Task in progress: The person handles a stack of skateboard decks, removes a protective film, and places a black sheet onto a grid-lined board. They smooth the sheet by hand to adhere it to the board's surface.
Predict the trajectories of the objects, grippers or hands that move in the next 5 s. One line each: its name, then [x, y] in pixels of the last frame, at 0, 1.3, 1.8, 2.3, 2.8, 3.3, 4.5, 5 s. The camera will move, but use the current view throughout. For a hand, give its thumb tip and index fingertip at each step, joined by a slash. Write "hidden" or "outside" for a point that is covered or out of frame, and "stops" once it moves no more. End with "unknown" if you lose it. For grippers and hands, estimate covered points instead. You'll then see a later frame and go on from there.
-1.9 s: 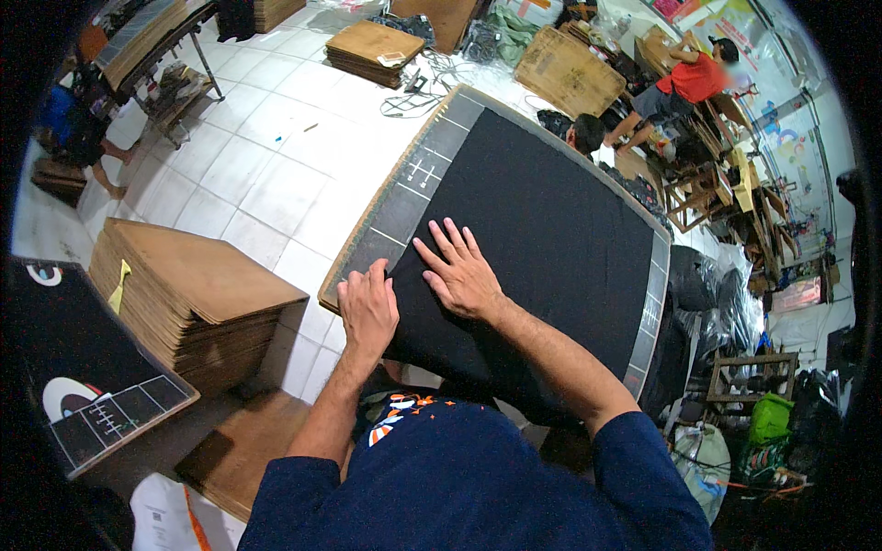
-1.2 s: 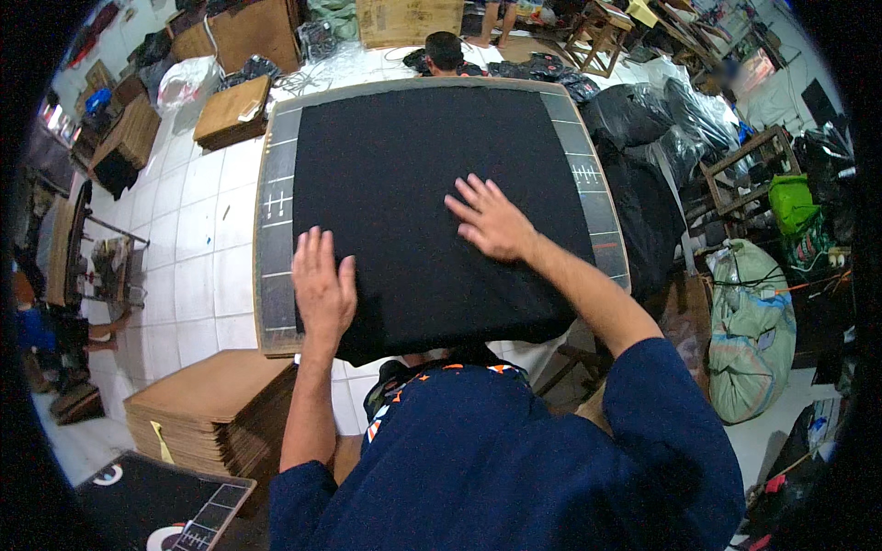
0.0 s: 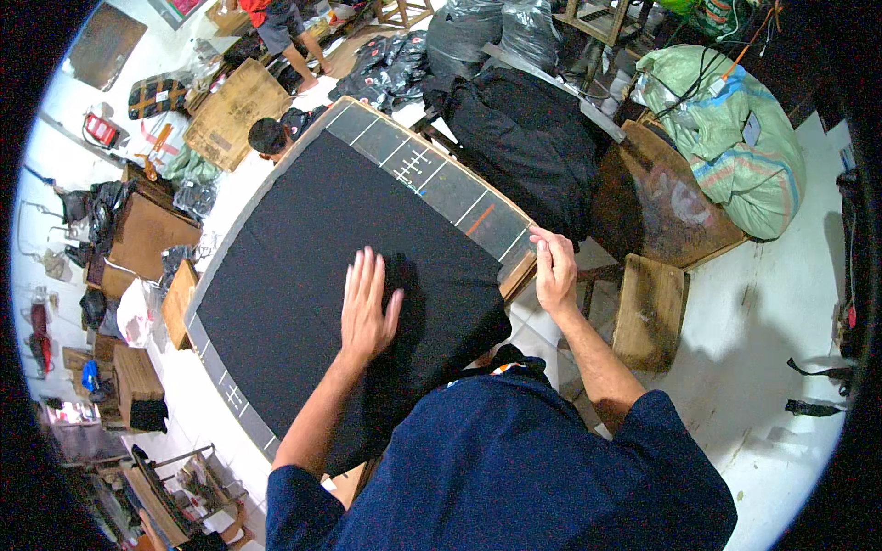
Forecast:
left hand: [399, 295]/[380, 260] [464, 349]/[462, 304] [386, 276]/[375, 239] [297, 216]/[284, 190] [300, 239]/[290, 207] [258, 243]/[240, 227] [227, 288]/[208, 275] [206, 315]/[204, 323]
right hand: [543, 241]/[534, 229] [500, 259]/[507, 243] [473, 286]/[478, 241] [480, 295]/[483, 248] [484, 294]/[488, 247] [485, 289]/[486, 243] stops

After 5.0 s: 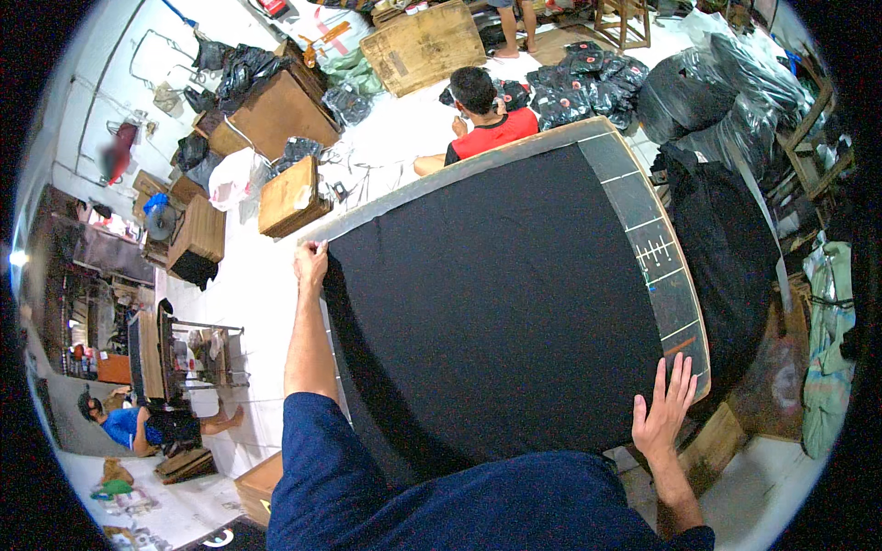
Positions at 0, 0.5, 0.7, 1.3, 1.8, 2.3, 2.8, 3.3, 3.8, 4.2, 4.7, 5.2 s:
left hand: [321, 242]/[315, 248] [390, 250]/[379, 219] [394, 244]/[377, 212] [396, 253]/[382, 218] [384, 272]/[377, 249] [422, 313]/[388, 288] [453, 432]/[408, 412] [370, 353]/[350, 349] [349, 287]/[336, 291] [342, 268]/[336, 274] [346, 267]/[338, 268] [365, 371]/[348, 358]
right hand: [639, 397]/[665, 359] [639, 397]/[665, 360] [638, 395]/[664, 359] [637, 394]/[664, 357] [639, 396]/[665, 359] [649, 377]/[672, 344] [477, 422]/[455, 389] [402, 344]/[381, 310] [348, 263]/[333, 237] [353, 272]/[338, 251] [354, 272]/[337, 254] [374, 377]/[352, 355]

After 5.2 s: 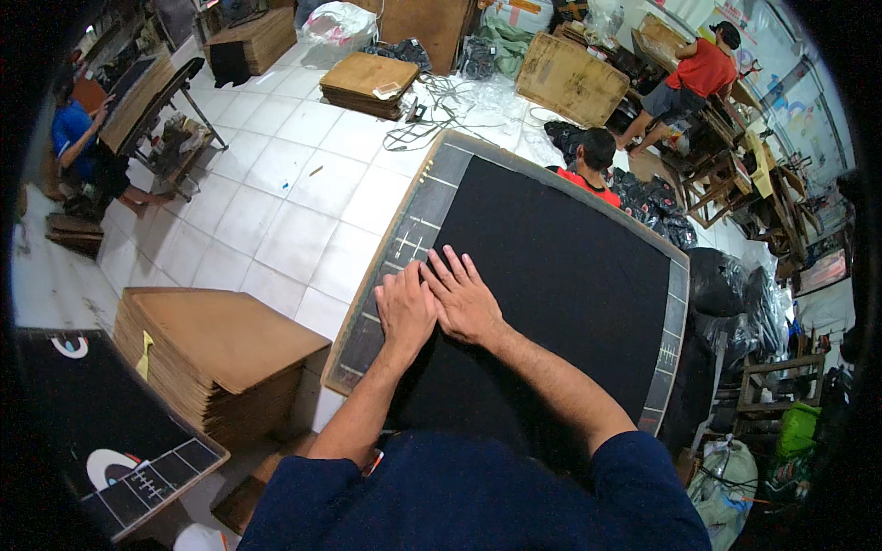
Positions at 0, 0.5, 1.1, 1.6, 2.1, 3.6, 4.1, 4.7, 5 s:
left hand: [425, 286]/[417, 263] [395, 338]/[382, 316] unknown
right hand: [432, 298]/[425, 264] [407, 373]/[396, 338] [531, 373]/[536, 340] [605, 439]/[603, 427] [635, 474]/[636, 462] [596, 241]/[608, 217] [495, 194]/[494, 166] [500, 325]/[502, 289] [381, 373]/[371, 364]

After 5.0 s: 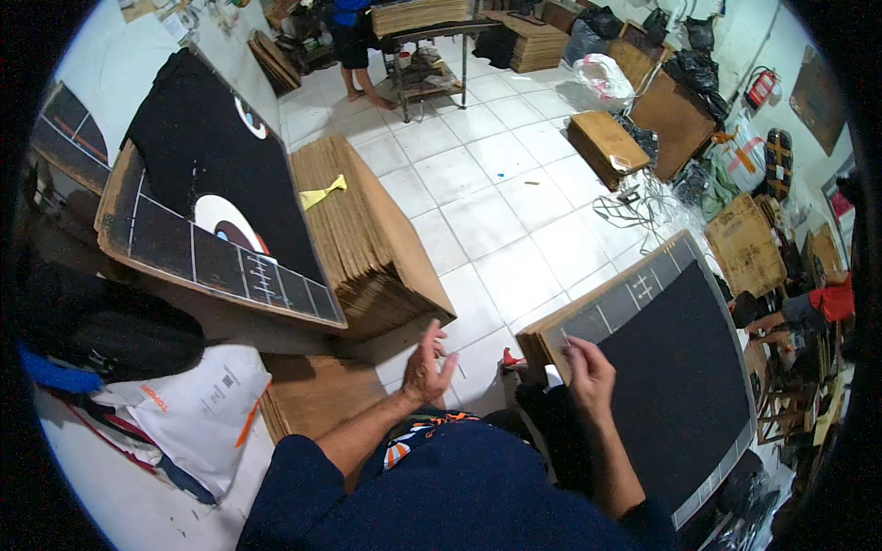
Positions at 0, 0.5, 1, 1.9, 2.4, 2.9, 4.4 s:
grid-lined board with brown back: [395, 231] [386, 213] [386, 200] [528, 135] [683, 325] [663, 405] [669, 375]
left hand: [457, 358]/[434, 319] [375, 414]/[365, 404] [376, 434]/[368, 433] [420, 306]/[408, 281] [432, 211]/[422, 209] [466, 235]/[454, 244] [556, 274]/[552, 265]
right hand: [574, 350]/[568, 339] [408, 271]/[412, 271] [415, 281]/[416, 253] [654, 245]/[657, 231] [705, 518]/[716, 509] [653, 535]/[658, 528] [642, 542]/[647, 542]

